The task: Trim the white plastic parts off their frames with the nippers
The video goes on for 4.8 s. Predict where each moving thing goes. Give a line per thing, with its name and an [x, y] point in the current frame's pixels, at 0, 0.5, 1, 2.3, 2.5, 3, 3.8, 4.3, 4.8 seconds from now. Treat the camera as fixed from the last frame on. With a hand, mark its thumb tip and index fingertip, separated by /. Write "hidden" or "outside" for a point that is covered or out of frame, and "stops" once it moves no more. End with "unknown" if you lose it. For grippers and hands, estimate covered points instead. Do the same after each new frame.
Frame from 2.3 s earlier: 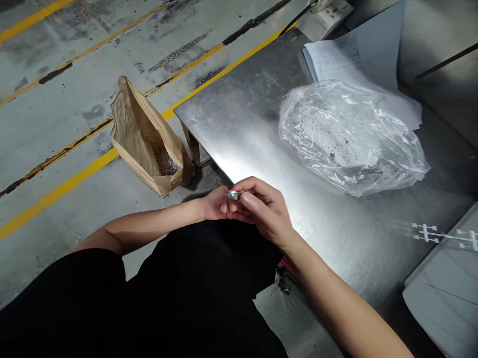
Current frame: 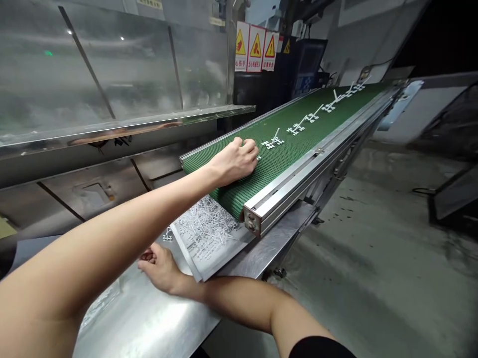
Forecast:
small metal nippers: [146, 256] [137, 260] [143, 255] [155, 245] [154, 244] [151, 255] [144, 253] [136, 255] [134, 240]
white plastic frame with parts: [256, 157] [153, 188] outside outside outside outside outside [88, 333] [117, 292]
left hand: [254, 165]/[253, 172] [142, 203]/[148, 198] outside outside unknown
right hand: [135, 264]/[137, 252] [133, 268]/[131, 260] [138, 257]/[141, 247] [156, 248]/[152, 249] [156, 249]/[152, 247] [151, 261]/[150, 254] [139, 262]/[145, 251] [129, 263]/[142, 252] [129, 245]/[136, 242]

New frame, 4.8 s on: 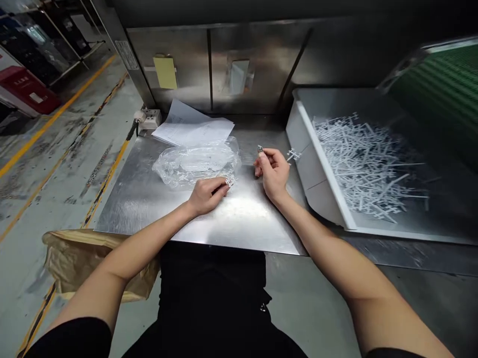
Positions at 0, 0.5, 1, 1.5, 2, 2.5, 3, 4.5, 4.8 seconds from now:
small metal nippers: [261, 150] [249, 154] [251, 154] [250, 153] [248, 153] [246, 154] [247, 154] [241, 167] [231, 172]
white plastic frame with parts: [230, 182] [228, 188] [231, 193] [231, 193] [231, 191] [228, 188] [231, 191] [221, 187] [219, 186]
left hand: [227, 187]/[227, 193] [225, 189]/[228, 191] [227, 192]/[231, 192] [227, 192]/[231, 192] [227, 192]/[231, 191] [224, 189]/[229, 186] [226, 189]/[230, 189] [219, 184]/[221, 188] [218, 183]/[217, 185]
right hand: [258, 153]/[258, 153] [249, 160]/[249, 156] [251, 156]/[250, 155] [249, 156]/[249, 155] [248, 157]/[248, 155] [247, 156]/[247, 156] [246, 157]/[246, 157] [242, 169]/[244, 169] [231, 174]/[232, 174]

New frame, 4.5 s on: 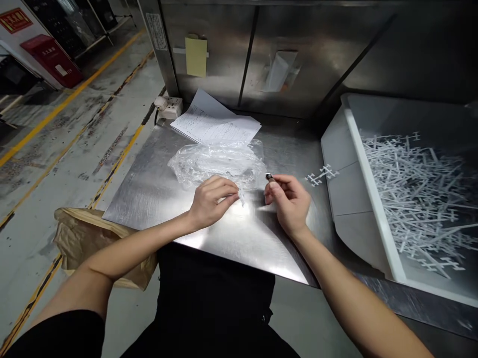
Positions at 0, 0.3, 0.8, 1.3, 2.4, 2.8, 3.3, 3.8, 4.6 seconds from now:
small metal nippers: [269, 178] [255, 181] [251, 185] [247, 189] [245, 191] [248, 189] [245, 193] [245, 194] [249, 188]
left hand: [241, 194]/[241, 197] [239, 191]/[236, 193] [237, 197]/[238, 198] [239, 199]/[238, 202] [242, 201]/[240, 203] [242, 200]/[240, 202] [241, 201]/[240, 203] [242, 200]/[237, 207] [242, 197]/[239, 201]
right hand: [271, 182]/[270, 179] [256, 184]/[255, 182] [255, 190]/[248, 184] [252, 195]/[247, 190] [250, 193]/[246, 195] [251, 192]/[247, 194] [250, 197]/[246, 194] [249, 195]/[245, 196] [253, 190]/[249, 191]

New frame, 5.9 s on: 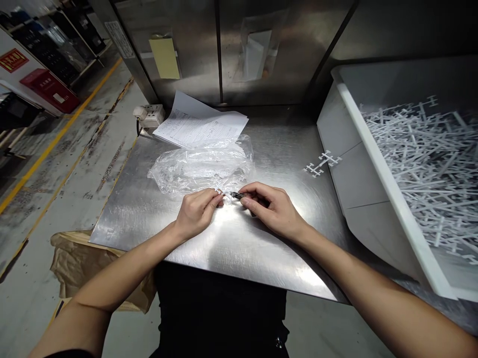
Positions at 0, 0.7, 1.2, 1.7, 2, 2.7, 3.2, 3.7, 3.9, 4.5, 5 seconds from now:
small metal nippers: [238, 196] [239, 193] [238, 195] [237, 196] [237, 196] [241, 190] [244, 187] [241, 192] [240, 193] stops
left hand: [221, 196]/[222, 205] [221, 195]/[223, 195] [220, 195]/[222, 195] [221, 198]/[222, 200] [221, 197]/[223, 200] [216, 193]/[218, 193] [217, 197]/[222, 204] [216, 197]/[223, 200] [216, 196]/[223, 197] [216, 197]/[223, 197] [215, 198]/[222, 202]
right hand: [240, 198]/[237, 195] [243, 193]/[241, 195] [242, 198]/[239, 196] [240, 197]/[239, 199] [240, 196]/[241, 202] [246, 190]/[244, 194] [248, 190]/[246, 189] [244, 195]/[242, 191] [242, 197]/[241, 193] stops

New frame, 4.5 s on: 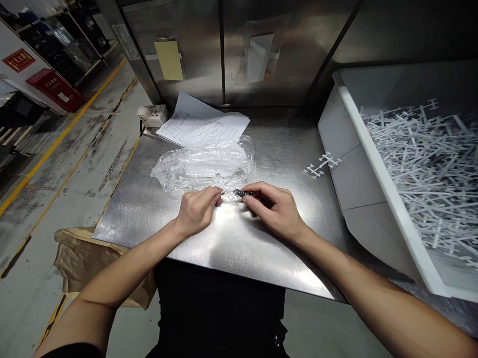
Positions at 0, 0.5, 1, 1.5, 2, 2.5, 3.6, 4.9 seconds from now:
white plastic frame with parts: [229, 193] [229, 194] [227, 192] [227, 194] [229, 194] [231, 198] [237, 203] [236, 205]
left hand: [217, 196]/[224, 196] [216, 196]/[223, 200] [217, 194]/[222, 197] [218, 196]/[222, 197] [220, 195]/[221, 195] [221, 199]/[221, 206] [229, 208]/[226, 215] [231, 206]/[227, 212]

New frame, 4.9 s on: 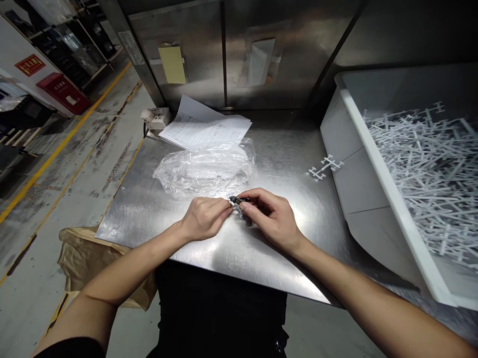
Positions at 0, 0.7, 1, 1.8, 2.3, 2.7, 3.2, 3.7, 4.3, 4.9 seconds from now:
small metal nippers: [236, 200] [234, 199] [234, 198] [241, 198] [233, 206] [237, 202] [236, 200] [236, 200] [264, 161] [280, 179]
white plastic frame with parts: [236, 207] [236, 208] [237, 208] [110, 209] hidden hidden hidden hidden hidden hidden
left hand: [231, 208]/[227, 214] [230, 209]/[226, 216] [231, 209]/[225, 218] [109, 223]/[115, 219] [89, 239]/[92, 238] [117, 197]/[123, 196] [139, 196]/[139, 200] [203, 188]/[215, 183] unknown
right hand: [240, 202]/[237, 200] [239, 201]/[235, 199] [238, 199]/[236, 199] [242, 201]/[244, 196] [234, 208]/[235, 203] [239, 206]/[239, 201] [240, 204]/[238, 198] [239, 206]/[237, 202] [273, 167]/[266, 164] [269, 168]/[265, 171]

